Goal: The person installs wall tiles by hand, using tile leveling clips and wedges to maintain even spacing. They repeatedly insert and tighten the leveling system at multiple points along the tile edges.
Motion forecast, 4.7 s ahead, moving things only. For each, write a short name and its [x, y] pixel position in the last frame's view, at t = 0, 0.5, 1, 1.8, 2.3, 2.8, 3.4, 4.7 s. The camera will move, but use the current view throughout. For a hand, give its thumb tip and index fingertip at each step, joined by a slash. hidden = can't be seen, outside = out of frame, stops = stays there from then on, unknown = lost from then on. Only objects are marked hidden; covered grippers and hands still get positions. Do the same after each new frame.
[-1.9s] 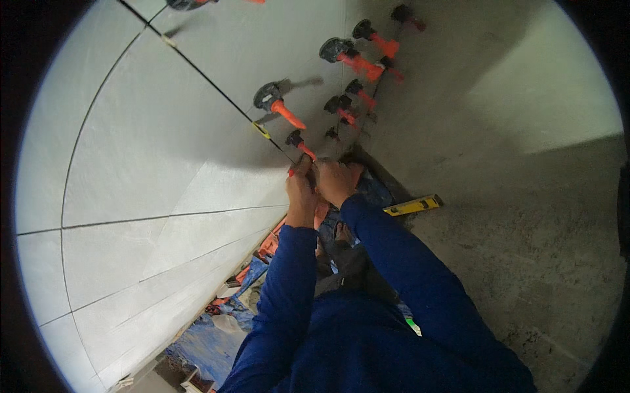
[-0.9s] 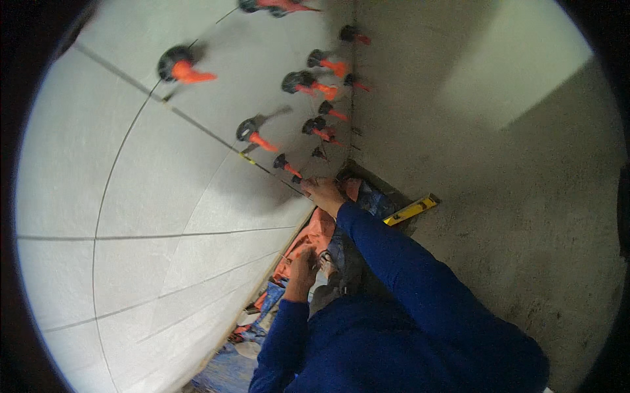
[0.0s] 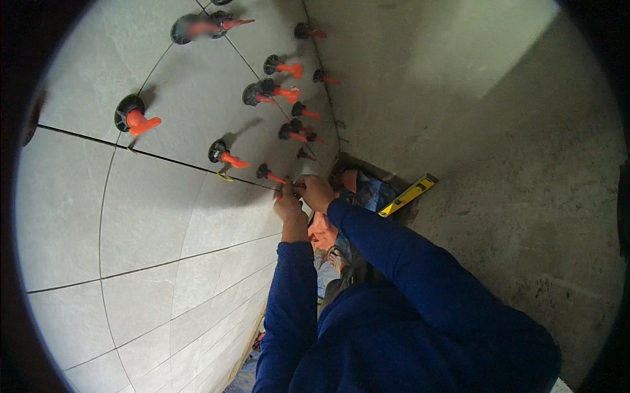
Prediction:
black and orange tile leveling clip: [279, 196] [296, 229] [295, 259] [299, 266] [294, 265] [285, 265] [292, 271] [289, 277]
black and orange tile leveling clip: [298, 187] [293, 183] [291, 182] [292, 183] [292, 183] [294, 181] [287, 185] [286, 184]
thin yellow utility knife: hidden [327, 214] [328, 214] [330, 215] [321, 218] hidden hidden [330, 194]
left hand: [285, 179]/[289, 182] [307, 224]/[310, 220] [305, 254]/[304, 249] [299, 261]/[303, 259] [301, 263]/[303, 261] [292, 260]/[294, 259] [301, 267]/[304, 267] [304, 285]/[302, 271]

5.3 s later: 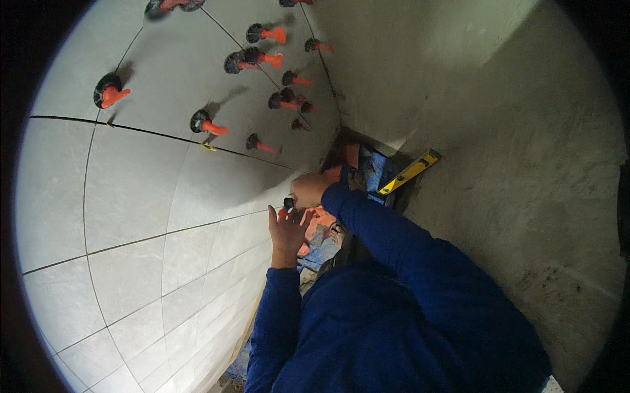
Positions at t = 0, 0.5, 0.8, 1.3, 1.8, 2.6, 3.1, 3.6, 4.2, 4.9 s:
black and orange tile leveling clip: [282, 214] [302, 163] hidden hidden hidden [297, 233] [296, 236] [291, 254] [288, 154] hidden
black and orange tile leveling clip: [289, 203] [306, 161] [305, 144] [307, 148] [313, 148] [301, 228] [297, 231] [287, 246] [303, 156] [301, 171]
thin yellow utility knife: [321, 147] [316, 131] [309, 134] [309, 128] [319, 130] [309, 128] [327, 167] hidden hidden hidden
left hand: [273, 208]/[292, 202] [298, 146]/[303, 153] [298, 128]/[301, 130] [298, 131]/[303, 128] [302, 133]/[304, 132] [293, 217]/[300, 221] [284, 223]/[294, 226] [274, 241]/[285, 241] [300, 144]/[304, 146] [304, 157]/[307, 146]
right hand: [297, 210]/[301, 200] [311, 132]/[323, 136] [307, 136]/[313, 135] [315, 143]/[312, 137] [310, 132]/[311, 133] [307, 137]/[312, 136] [300, 130]/[301, 136] [300, 132]/[304, 134] [308, 133]/[314, 133] [304, 136]/[305, 138]

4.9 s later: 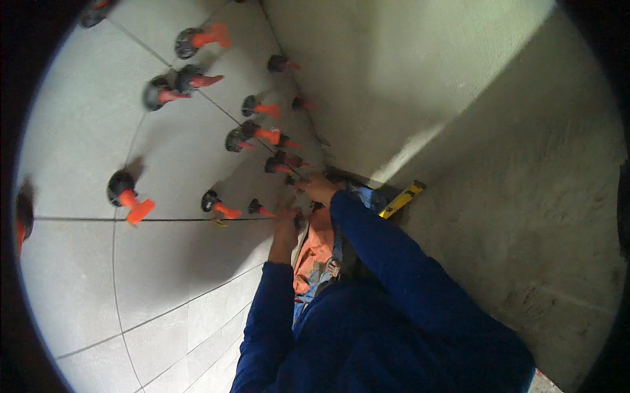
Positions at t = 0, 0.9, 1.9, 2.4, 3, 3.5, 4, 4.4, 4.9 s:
black and orange tile leveling clip: hidden [287, 316] [289, 317] [293, 311] [292, 350] outside hidden hidden hidden
black and orange tile leveling clip: [297, 221] [291, 310] [293, 311] [292, 305] [286, 349] outside hidden hidden hidden
dirty black tile leveling clip: [292, 181] [292, 176] [294, 176] [294, 233] [286, 346] outside hidden hidden hidden
thin yellow utility knife: hidden hidden hidden hidden [279, 294] [286, 268] hidden hidden hidden
left hand: [299, 208]/[300, 197] [293, 312]/[296, 307] [292, 309]/[293, 304] [283, 301]/[288, 295] [276, 353]/[277, 344] outside [295, 320]/[295, 316] [295, 313]/[297, 311] [252, 217]/[259, 210]
right hand: [296, 186]/[296, 188] [293, 181]/[297, 181] [296, 184]/[303, 177] [297, 243]/[299, 235] [280, 310]/[275, 302] [265, 282]/[265, 279] [286, 231]/[292, 229] [272, 221]/[275, 214] [285, 215]/[284, 213]

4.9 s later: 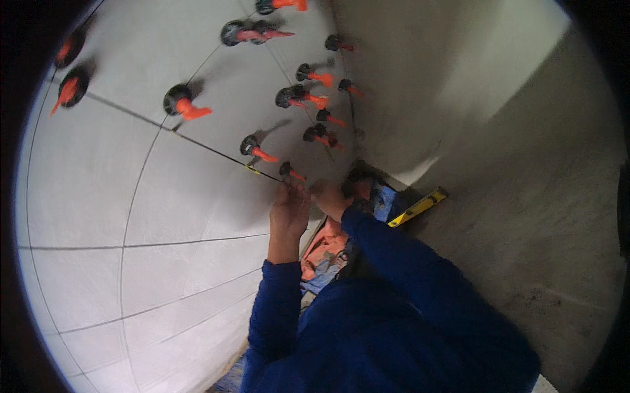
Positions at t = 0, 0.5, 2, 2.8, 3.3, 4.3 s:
thin yellow utility knife: hidden hidden [241, 146] [285, 278] [297, 247] [323, 187]
yellow tile wedge: [253, 170] [253, 170] [271, 241] hidden hidden hidden
left hand: [280, 183]/[288, 177] [300, 213]/[303, 209] [252, 226]/[263, 226] [274, 292]/[280, 290] [279, 315]/[286, 310] [284, 169]/[293, 176]
right hand: [310, 191]/[310, 190] [306, 164]/[313, 156] [187, 144]/[197, 128] [282, 290]/[280, 279] [271, 288]/[270, 278] [298, 185]/[303, 179]

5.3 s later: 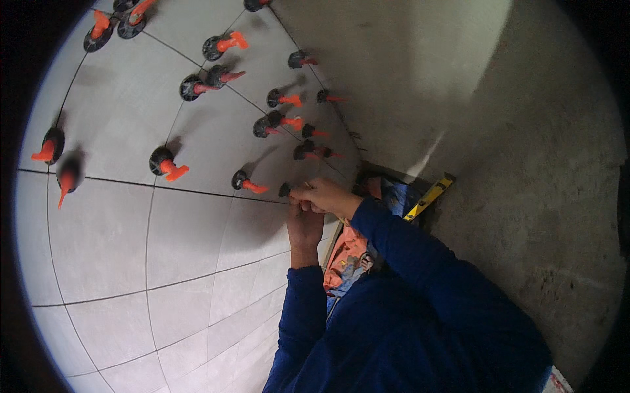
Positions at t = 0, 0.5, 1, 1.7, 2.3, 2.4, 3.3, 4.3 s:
black and orange tile leveling clip: [290, 192] [289, 193] [290, 191] [291, 188] [290, 192] [289, 191] [309, 175] [331, 174]
thin yellow utility knife: hidden hidden hidden [302, 186] [320, 199] [320, 196] [320, 153] hidden
left hand: [291, 200]/[302, 191] [299, 231]/[311, 222] [296, 250]/[306, 239] [294, 258]/[302, 249] [292, 231]/[302, 221] [293, 231]/[302, 221] [295, 163]/[308, 155] [306, 156]/[312, 150]
right hand: [292, 196]/[300, 203] [292, 203]/[300, 194] [291, 194]/[301, 203] [296, 194]/[302, 190] [291, 197]/[297, 201] [291, 197]/[298, 201] [312, 156]/[320, 154] [307, 151]/[313, 140]

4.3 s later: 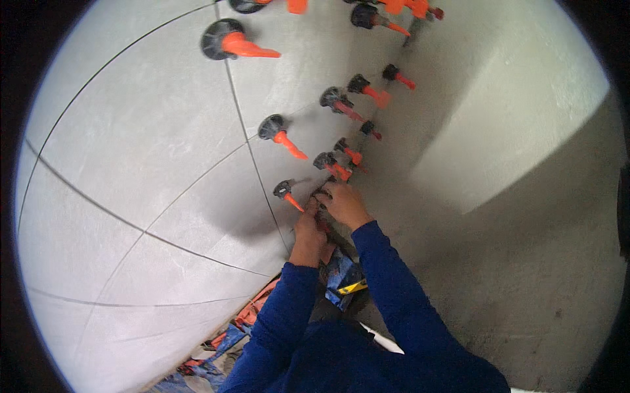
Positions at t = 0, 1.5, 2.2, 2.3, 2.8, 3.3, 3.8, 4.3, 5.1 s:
black and orange tile leveling clip: [323, 226] hidden [295, 270] [288, 286] [268, 299] [270, 299] hidden hidden [254, 321]
thin yellow utility knife: hidden hidden [342, 226] [340, 224] [328, 238] hidden hidden hidden [319, 202]
left hand: [309, 200]/[316, 198] [320, 192]/[312, 197] [299, 267]/[300, 264] [289, 275]/[292, 274] [267, 287]/[271, 285] [271, 283]/[270, 290] [307, 185]/[309, 193] [305, 193]/[309, 196] [252, 307]/[253, 311]
right hand: [318, 197]/[325, 191] [326, 207]/[327, 205] [322, 202]/[321, 207] [319, 201]/[321, 204] [316, 198]/[314, 204] [311, 196]/[308, 203] [314, 199]/[316, 201] [319, 204]/[320, 205] [316, 207]/[321, 201]

